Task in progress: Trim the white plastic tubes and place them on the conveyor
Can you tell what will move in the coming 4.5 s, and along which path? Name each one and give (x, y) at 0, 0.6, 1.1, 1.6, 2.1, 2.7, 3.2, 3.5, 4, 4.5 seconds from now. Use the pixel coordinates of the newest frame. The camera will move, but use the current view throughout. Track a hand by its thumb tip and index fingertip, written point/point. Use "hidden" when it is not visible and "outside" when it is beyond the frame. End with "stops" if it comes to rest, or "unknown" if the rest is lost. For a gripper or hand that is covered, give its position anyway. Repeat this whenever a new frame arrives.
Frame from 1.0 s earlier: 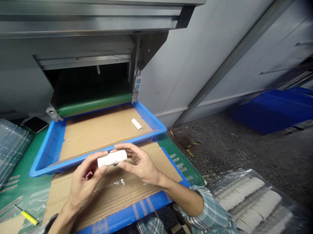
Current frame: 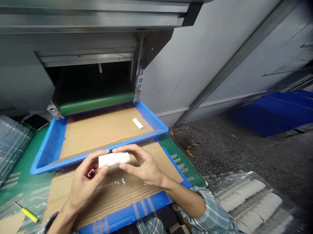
white plastic tube: (114, 159) (116, 159) (115, 162) stops
pink-handled trimming knife: (91, 173) (97, 166) (101, 168) (102, 169) (103, 169) (104, 170) (104, 169) (104, 169) (104, 171) (102, 169)
left hand: (107, 164)/(106, 154) (104, 165)/(105, 158) (110, 169)/(104, 170) (113, 171)/(101, 175) (112, 170)/(103, 174) (112, 171)/(102, 174) (110, 170)/(105, 174) (111, 169)/(103, 174) (112, 170)/(108, 169) (111, 172)/(107, 163)
right hand: (120, 167)/(117, 150) (118, 165)/(112, 155) (119, 169)/(110, 156) (117, 170)/(109, 160) (118, 169)/(109, 159) (118, 170)/(109, 159) (118, 169)/(110, 159) (118, 168)/(111, 159) (117, 168)/(111, 159) (116, 171)/(110, 156)

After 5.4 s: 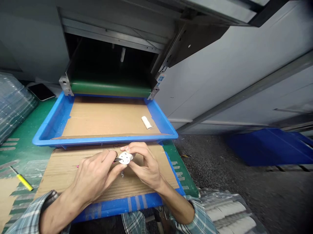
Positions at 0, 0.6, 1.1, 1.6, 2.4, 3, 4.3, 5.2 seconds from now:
pink-handled trimming knife: (115, 160) (118, 165) (116, 166) (107, 167) hidden hidden (98, 164) (111, 157)
left hand: (122, 162)/(115, 164) (123, 165)/(117, 169) (121, 165)/(120, 164) (120, 163)/(120, 156) (113, 157)/(122, 144) (113, 159)/(123, 149) (111, 158)/(115, 154) (123, 163)/(110, 162)
right hand: (126, 158)/(127, 152) (127, 157)/(128, 153) (121, 168)/(121, 149) (122, 164)/(118, 152) (126, 162)/(128, 150) (128, 158)/(126, 149) (136, 159)/(126, 138) (125, 159)/(121, 149)

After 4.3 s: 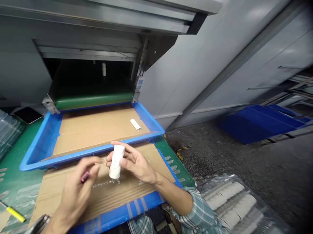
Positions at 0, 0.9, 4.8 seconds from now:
white plastic tube: (116, 161) (111, 165) hidden
white plastic tube: (104, 70) (104, 70) (87, 77)
pink-handled trimming knife: (86, 176) (100, 166) hidden
left hand: (99, 167)/(102, 162) (111, 169)/(100, 171) unknown
right hand: (119, 163)/(111, 145) (113, 166)/(106, 157) (87, 84)/(86, 77)

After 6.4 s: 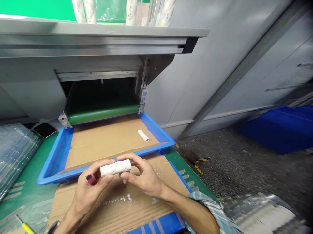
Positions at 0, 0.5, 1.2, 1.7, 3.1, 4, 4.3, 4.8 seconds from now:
white plastic tube: (116, 168) (115, 167) (114, 167) (117, 170) (117, 172) (122, 162) (121, 164) (121, 168)
pink-handled trimming knife: (91, 179) (92, 178) (92, 177) (94, 181) (94, 180) (99, 163) (103, 168) (106, 175)
left hand: (112, 173)/(112, 163) (112, 172)/(112, 162) (113, 171)/(111, 162) (115, 174)/(115, 164) (115, 176)/(114, 167) (98, 164)/(102, 153) (107, 170)/(107, 164) (116, 175)/(112, 163)
right hand: (120, 176)/(116, 160) (120, 175)/(117, 156) (122, 174)/(115, 160) (132, 170)/(119, 164) (131, 171)/(118, 165) (128, 165)/(125, 155) (127, 168)/(123, 158) (126, 173)/(119, 163)

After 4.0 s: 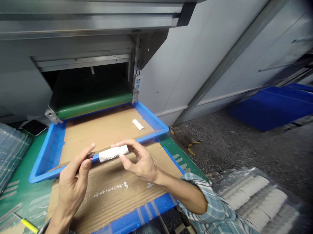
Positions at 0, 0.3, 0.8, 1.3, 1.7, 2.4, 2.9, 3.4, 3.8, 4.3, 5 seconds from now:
white plastic tube: (113, 153) (113, 156) (113, 159) (113, 160) (113, 159) (109, 156) (110, 157) (110, 157) (107, 163) (111, 161) (111, 166)
pink-handled trimming knife: (89, 157) (95, 162) (99, 167) (101, 169) (98, 168) (88, 172) (88, 173) (88, 171) (94, 175) (98, 167) (101, 169)
left hand: (88, 158)/(93, 147) (99, 163)/(99, 157) (109, 167)/(105, 155) (108, 166)/(104, 155) (107, 165)/(105, 155) (103, 161)/(102, 153) (102, 162)/(101, 152) (101, 162)/(101, 153) (107, 166)/(105, 158) (110, 169)/(103, 163) (111, 170)/(99, 174)
right hand: (120, 156)/(117, 146) (120, 159)/(115, 150) (119, 163)/(111, 154) (120, 163)/(112, 155) (119, 163)/(112, 153) (113, 164)/(111, 145) (114, 166)/(111, 145) (113, 167)/(112, 144) (112, 166)/(106, 156) (116, 166)/(106, 156) (116, 169)/(103, 163)

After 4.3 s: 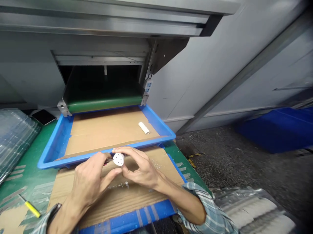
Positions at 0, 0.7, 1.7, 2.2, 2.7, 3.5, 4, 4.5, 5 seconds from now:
pink-handled trimming knife: (106, 162) (108, 165) (108, 165) (108, 163) (110, 165) (112, 167) (107, 167) (108, 159) (114, 160)
left hand: (117, 166)/(110, 159) (118, 167)/(106, 169) (113, 166)/(107, 170) (115, 166)/(107, 168) (117, 168)/(109, 168) (119, 169)/(111, 173) (114, 166)/(112, 160) (105, 161)/(111, 149) (110, 165)/(116, 152)
right hand: (123, 164)/(115, 153) (122, 167)/(111, 159) (121, 165)/(112, 154) (120, 165)/(113, 152) (121, 161)/(120, 156) (123, 162)/(123, 159) (118, 164)/(119, 154) (121, 163)/(118, 149) (122, 158)/(118, 149)

